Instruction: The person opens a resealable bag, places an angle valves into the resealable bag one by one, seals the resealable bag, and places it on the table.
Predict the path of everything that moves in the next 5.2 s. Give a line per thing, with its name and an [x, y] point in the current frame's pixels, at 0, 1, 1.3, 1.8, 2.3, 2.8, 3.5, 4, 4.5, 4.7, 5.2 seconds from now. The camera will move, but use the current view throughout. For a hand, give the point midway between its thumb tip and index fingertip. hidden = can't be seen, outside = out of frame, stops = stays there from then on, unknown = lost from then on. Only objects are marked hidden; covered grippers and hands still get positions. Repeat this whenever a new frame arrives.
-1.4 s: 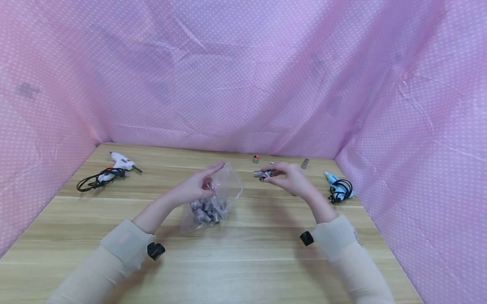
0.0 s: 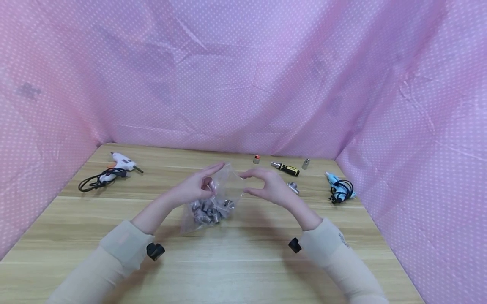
silver angle valve: [293, 188] [293, 188] [293, 188] [292, 189] [291, 188] [288, 184] [277, 178] [255, 179] [230, 187] [228, 194] [224, 194]
right hand: [241, 185] [289, 184] [292, 187] [290, 190] [289, 189] [286, 186] [275, 180] [253, 182] [226, 191] [225, 191] [233, 195]

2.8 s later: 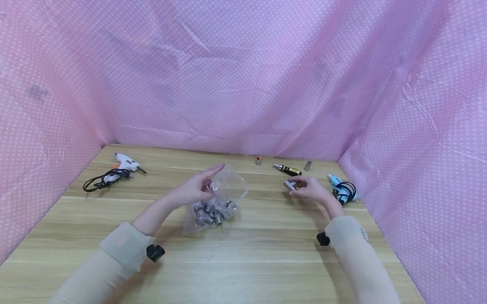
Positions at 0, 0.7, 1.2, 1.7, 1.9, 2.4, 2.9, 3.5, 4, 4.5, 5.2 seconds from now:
clear resealable bag of valves: [214, 205] [214, 206] [214, 205] [212, 205] [212, 205] [213, 206] [212, 206] [210, 204] [211, 204] [217, 201] [242, 193]
silver angle valve: [291, 186] [280, 179] [258, 180] [233, 188] [231, 195] [227, 195] [227, 195] hidden hidden hidden hidden
left hand: [216, 182] [217, 182] [217, 181] [218, 181] [218, 182] [218, 182] [216, 182] [217, 176] [219, 175] [209, 167] [215, 166]
right hand: [288, 187] [277, 181] [255, 183] [229, 192] [227, 192] [235, 196] [227, 209] [234, 213] [236, 214] [246, 202] [272, 175]

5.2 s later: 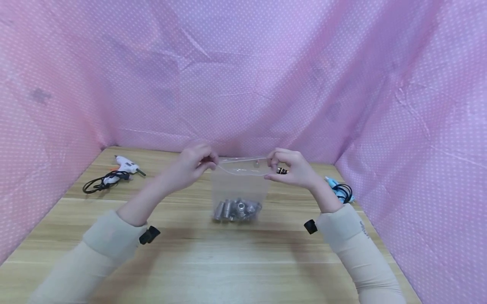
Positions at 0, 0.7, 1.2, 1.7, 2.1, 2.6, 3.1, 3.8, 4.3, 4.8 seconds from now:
left hand: [214, 166] [219, 167] [224, 168] [226, 168] [224, 168] [224, 169] [223, 169] [230, 173] [225, 174] [217, 172]
right hand: [269, 175] [276, 176] [258, 166] [232, 167] [230, 169] [229, 170] [236, 170] [240, 172] [245, 174] [257, 174]

